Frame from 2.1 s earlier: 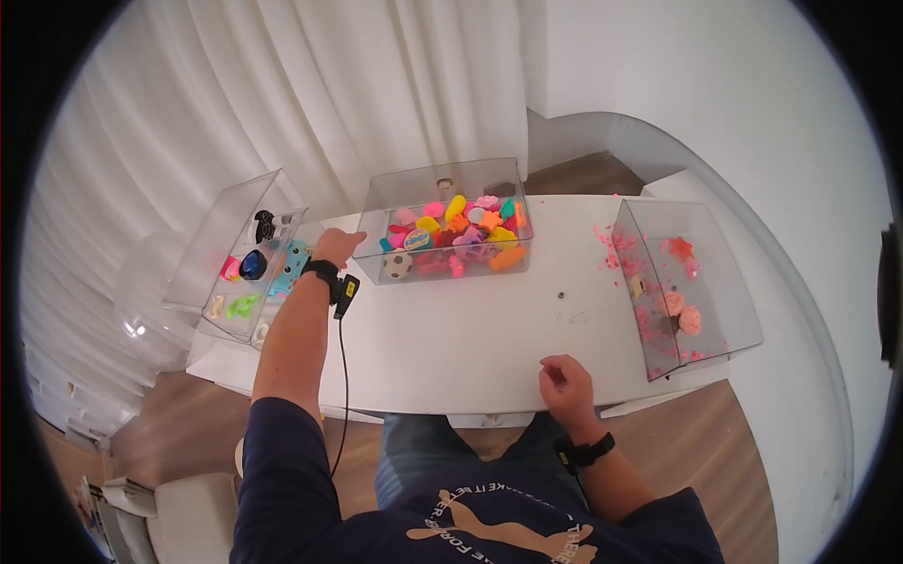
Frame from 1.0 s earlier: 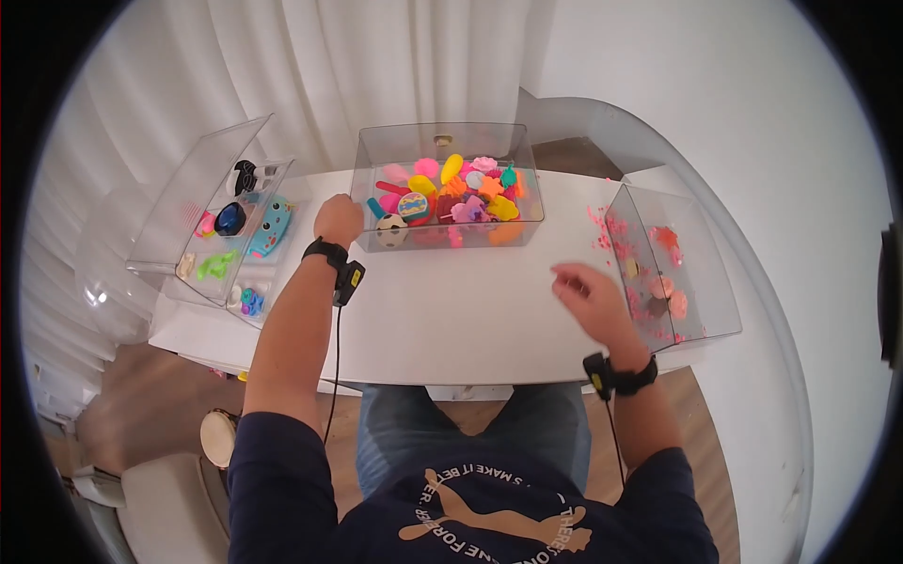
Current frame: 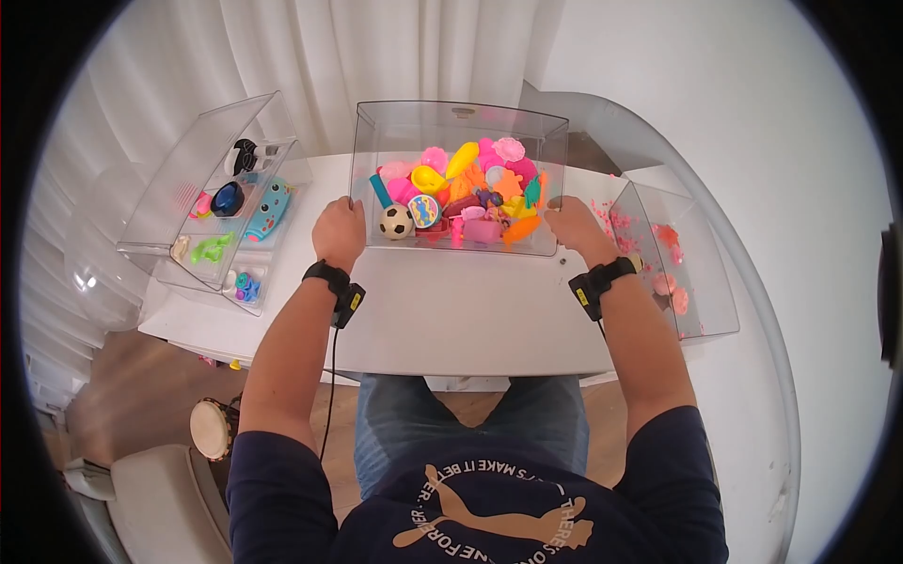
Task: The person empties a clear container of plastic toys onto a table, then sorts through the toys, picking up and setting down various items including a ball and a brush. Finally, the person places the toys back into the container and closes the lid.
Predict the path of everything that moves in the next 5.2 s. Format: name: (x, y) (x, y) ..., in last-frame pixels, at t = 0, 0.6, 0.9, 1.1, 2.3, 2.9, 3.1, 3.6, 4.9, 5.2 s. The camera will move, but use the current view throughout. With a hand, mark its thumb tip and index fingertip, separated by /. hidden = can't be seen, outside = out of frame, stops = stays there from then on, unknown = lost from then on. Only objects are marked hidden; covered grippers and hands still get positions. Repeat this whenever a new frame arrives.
yellow oblong toy: (461, 159) (461, 159) (461, 159) (461, 159) (461, 159) (461, 159) (461, 159) (461, 159) (399, 363) (394, 331)
left hand: (357, 201)/(349, 211) (357, 206)/(348, 217) (354, 195)/(344, 202) (351, 182)/(345, 189) (353, 199)/(354, 211) (352, 204)/(350, 218) (352, 209)/(350, 223) (354, 212)/(347, 226) (411, 343)/(398, 297) (401, 337)/(390, 303)

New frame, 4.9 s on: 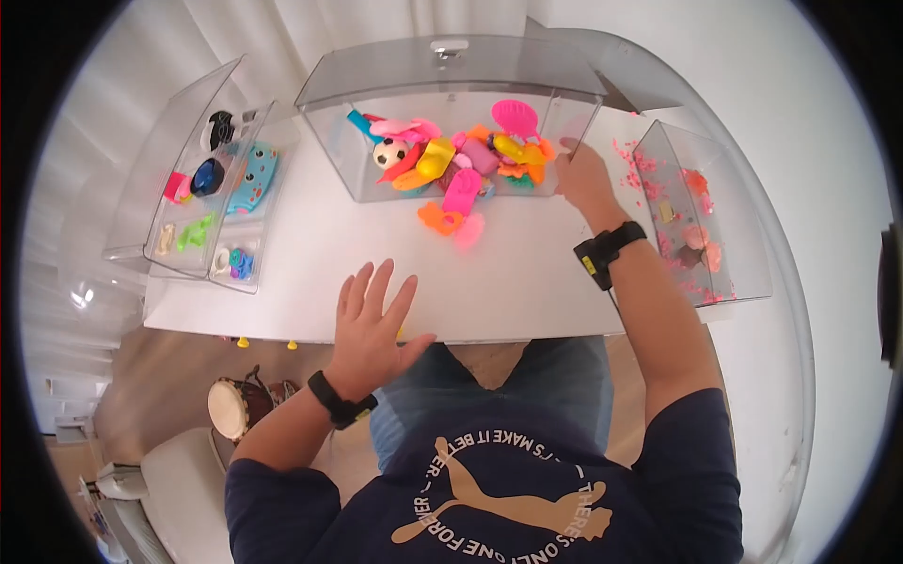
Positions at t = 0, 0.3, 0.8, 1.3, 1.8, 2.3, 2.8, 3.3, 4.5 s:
yellow oblong toy: (401, 334) (390, 297) (407, 266) (410, 224) hidden hidden hidden hidden (368, 245)
red curved toy slice: (402, 165) (402, 165) (402, 165) (402, 165) (410, 159) (418, 153) (419, 153) (422, 167) (419, 218)
left hand: (414, 310)/(394, 260) (405, 300)/(389, 264) (399, 270)/(407, 246) (401, 239)/(405, 201) (424, 197)/(423, 159) (430, 192)/(428, 155) (420, 190)/(426, 161) (421, 205)/(435, 180) (388, 144)/(401, 117)
right hand: (563, 153)/(561, 148) (557, 155)/(564, 145) (582, 259)/(590, 230) (597, 295)/(603, 275) (595, 297)/(600, 283) stops

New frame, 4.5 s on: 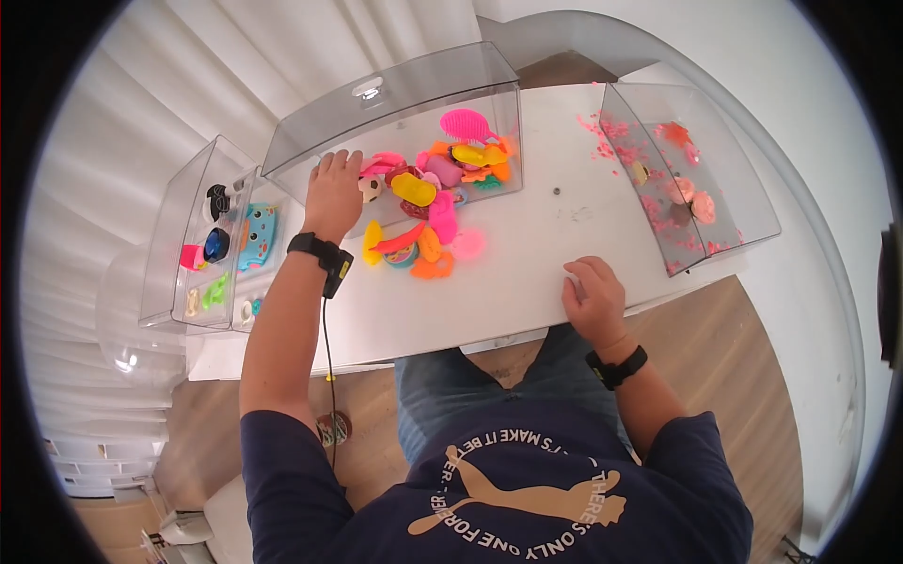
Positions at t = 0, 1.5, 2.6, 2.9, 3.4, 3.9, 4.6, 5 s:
small soccer ball: (368, 186) (368, 193) (357, 241) stops
pink plastic toy dish: (372, 166) (374, 203) (325, 242) (328, 257) (336, 262) stops
left hand: (354, 184)/(358, 157) (355, 213)/(364, 196) (326, 264)/(324, 240) (321, 273)/(323, 249) (329, 280)/(314, 253) (324, 264)/(299, 246) (323, 191)/(321, 184) (330, 295)/(308, 274)
right hand: (572, 280)/(571, 267) (571, 281)/(569, 269) (569, 282)/(568, 269) (570, 281)/(568, 269) (566, 282)/(565, 270) (530, 176)/(544, 137) (502, 115)/(506, 107) (457, 150)/(466, 142)

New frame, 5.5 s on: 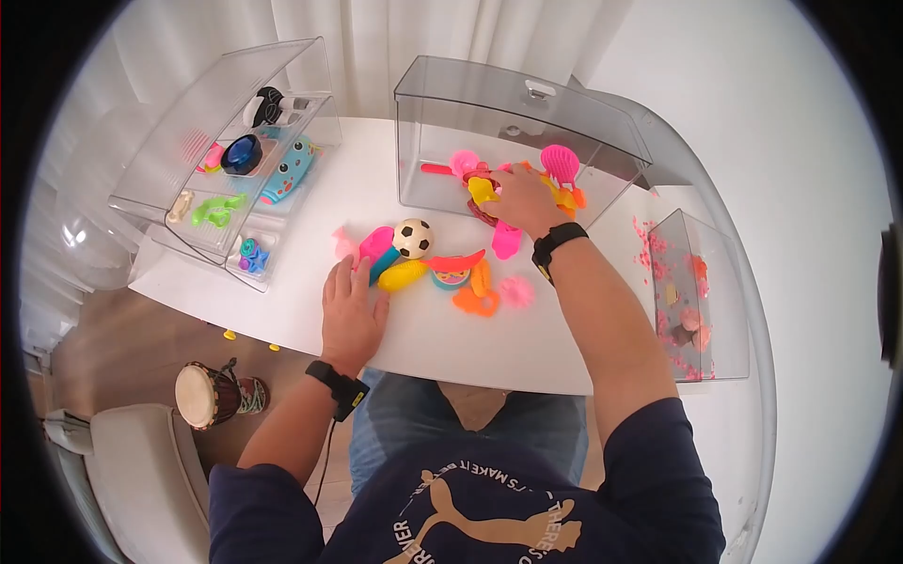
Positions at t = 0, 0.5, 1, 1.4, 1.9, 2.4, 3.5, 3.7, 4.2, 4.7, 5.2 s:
pink toy brush: (559, 164) (559, 164) (559, 164) (553, 163) (536, 183) (526, 220) (560, 256) stops
yellow toy bathtub: (483, 190) (480, 218) (483, 252) stops
red toy scoop: (446, 171) (446, 171) (446, 171) (446, 171) (446, 171) (446, 171) (446, 171) (446, 171) (438, 169) (431, 179) (423, 209)
left hand: (382, 296)/(364, 258) (394, 319)/(383, 278) (389, 319)/(385, 280) stops
right hand: (488, 205)/(492, 180) (494, 230)/(493, 209) (511, 237)/(510, 210) (552, 174)/(568, 149) (528, 202)/(535, 181) (521, 238)/(528, 209) (551, 251)/(556, 221) (511, 210)/(513, 180) (459, 183)/(462, 171) (446, 194)/(442, 182) (448, 242)/(441, 231)

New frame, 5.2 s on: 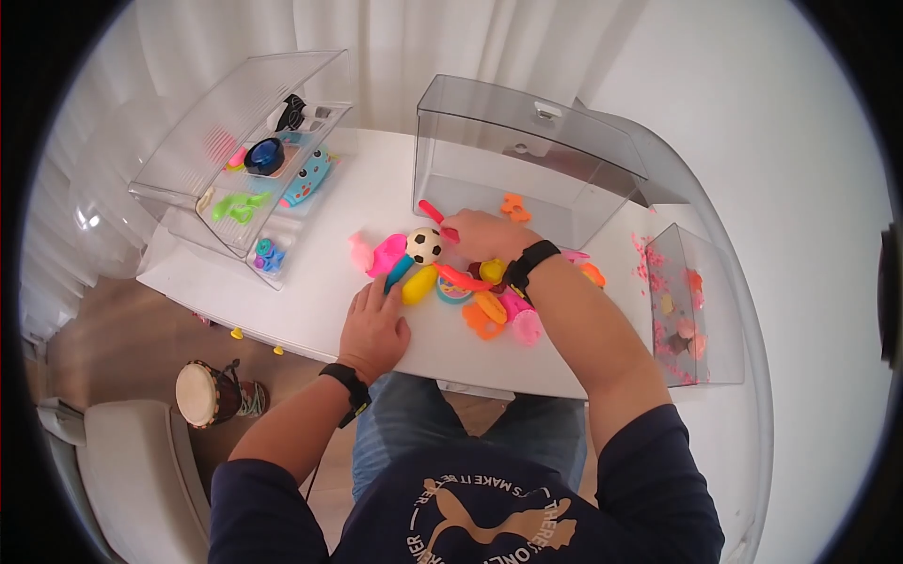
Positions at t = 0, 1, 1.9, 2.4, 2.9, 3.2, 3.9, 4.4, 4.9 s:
clear gray plastic container: (523, 161) (523, 161) (523, 161) (523, 161) (523, 161) (523, 161) (521, 159) (518, 156) (497, 169)
red toy scoop: (437, 217) (447, 255) (465, 257) stops
orange flower-shaped toy: (515, 207) (515, 207) (495, 224) (480, 225) (473, 239) stops
right hand: (458, 250)/(451, 240) (446, 240)/(432, 238) (509, 239)/(495, 238) (487, 230)/(477, 220) (516, 222)/(511, 213) (623, 217)/(629, 220) (598, 201)/(601, 211) (598, 181)/(602, 190) (585, 181)/(586, 186)

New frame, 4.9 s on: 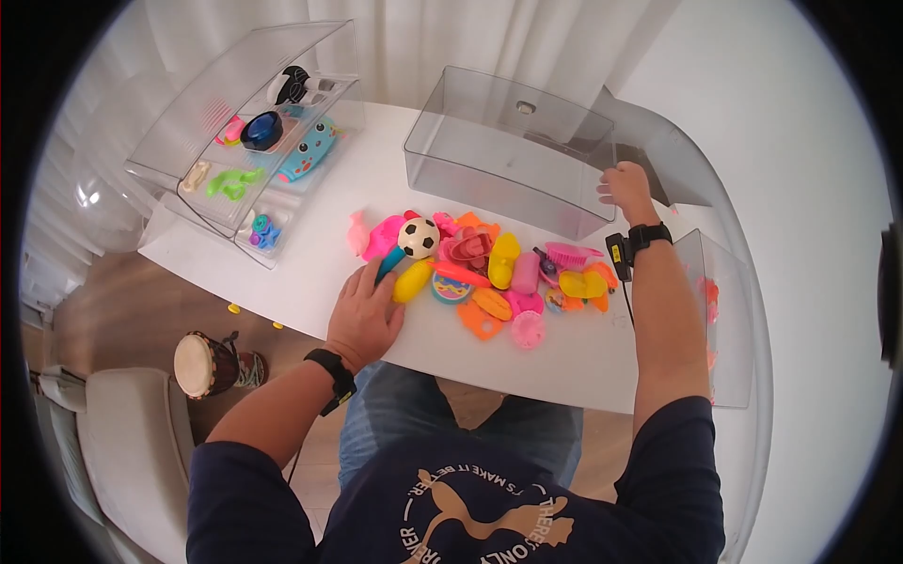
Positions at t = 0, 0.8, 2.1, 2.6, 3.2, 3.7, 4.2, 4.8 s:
small orange toy piece: (604, 274) (604, 274) (611, 281) (604, 272) (643, 247) (540, 225) stops
left hand: (397, 308)/(392, 273) (398, 308)/(395, 273) (398, 307)/(396, 275) (398, 308)/(396, 276) (398, 308)/(396, 277) (396, 307)/(390, 276) (388, 298)/(379, 268) (361, 231)/(360, 214)
right hand: (605, 173)/(607, 178) (605, 186)/(604, 187) (613, 290)/(614, 275) (608, 280)/(609, 265) (648, 261)/(650, 247) (634, 225)/(640, 204) (624, 358)/(626, 352) (619, 360)/(622, 357)

